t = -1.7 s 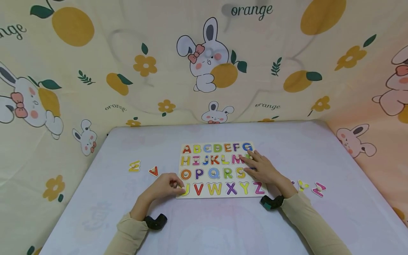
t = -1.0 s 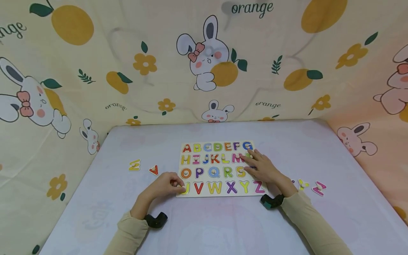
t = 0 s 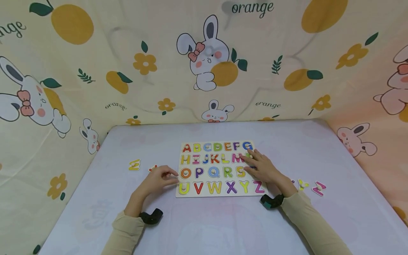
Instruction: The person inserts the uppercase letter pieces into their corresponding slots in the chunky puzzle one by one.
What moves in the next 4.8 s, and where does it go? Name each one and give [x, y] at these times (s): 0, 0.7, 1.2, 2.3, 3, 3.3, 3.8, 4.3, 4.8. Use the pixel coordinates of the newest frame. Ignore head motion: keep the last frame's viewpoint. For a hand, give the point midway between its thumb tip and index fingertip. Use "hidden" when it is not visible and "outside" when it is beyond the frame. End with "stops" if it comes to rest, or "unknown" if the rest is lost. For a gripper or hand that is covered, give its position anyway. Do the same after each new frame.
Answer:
red letter V piece: [153, 169] [153, 169] [155, 170] [165, 172] [185, 176] [192, 183] [198, 187] stops
left hand: [182, 179] [155, 168] [158, 169] [168, 171] [188, 176] [196, 181] [201, 185] [202, 187] [189, 176]

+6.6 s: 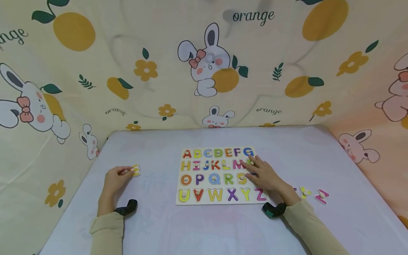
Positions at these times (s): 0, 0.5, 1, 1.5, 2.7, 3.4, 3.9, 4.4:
yellow letter W piece: [135, 171] [146, 167] [161, 165] [178, 173] [205, 188] [216, 194] stops
left hand: [136, 170] [149, 165] [163, 165] [179, 173] [208, 188] [219, 194] stops

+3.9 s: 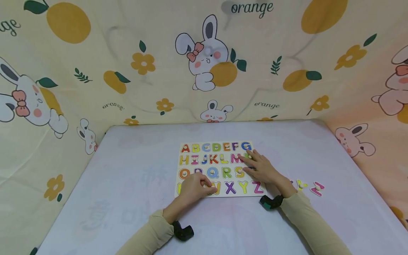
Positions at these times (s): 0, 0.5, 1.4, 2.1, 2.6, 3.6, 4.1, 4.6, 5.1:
purple letter X piece: [291, 182] [291, 182] [291, 182] [291, 182] [288, 184] [282, 182] [268, 180] [249, 183] [237, 186]
left hand: [218, 189] [217, 190] [199, 163] unknown
right hand: [245, 163] [245, 163] [256, 162] [279, 170] [291, 181] [288, 183] [273, 180] [255, 183] [243, 186]

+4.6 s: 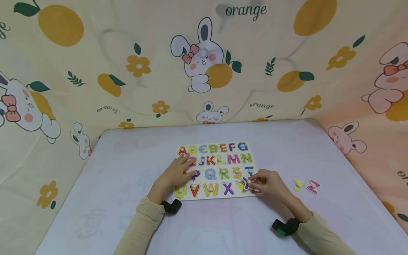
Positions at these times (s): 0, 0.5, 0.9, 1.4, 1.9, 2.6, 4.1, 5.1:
purple letter X piece: [247, 183] [235, 186] [228, 188] stops
right hand: [252, 183] [241, 186] [234, 188] [231, 189] [231, 189] [240, 188] [310, 183] [301, 185]

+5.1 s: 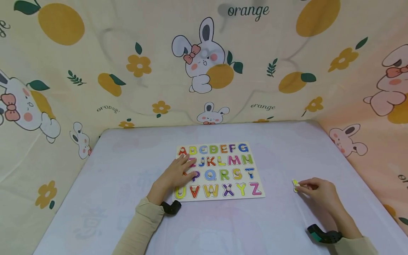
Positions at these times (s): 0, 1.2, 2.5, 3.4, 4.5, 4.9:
yellow letter Y piece: [296, 186] [246, 186] [241, 188] stops
right hand: [302, 187] [253, 186] [245, 190] [297, 177] [320, 188] [318, 188]

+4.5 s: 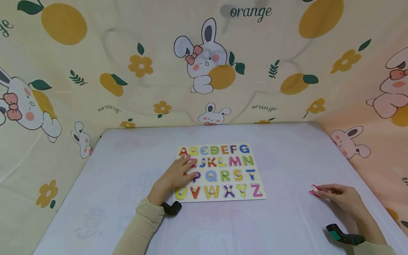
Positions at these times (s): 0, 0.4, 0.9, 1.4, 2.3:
pink letter Z piece: [315, 191] [314, 190] [300, 182] [284, 180] [258, 189]
right hand: [321, 190] [319, 190] [306, 184] [288, 179] [263, 188]

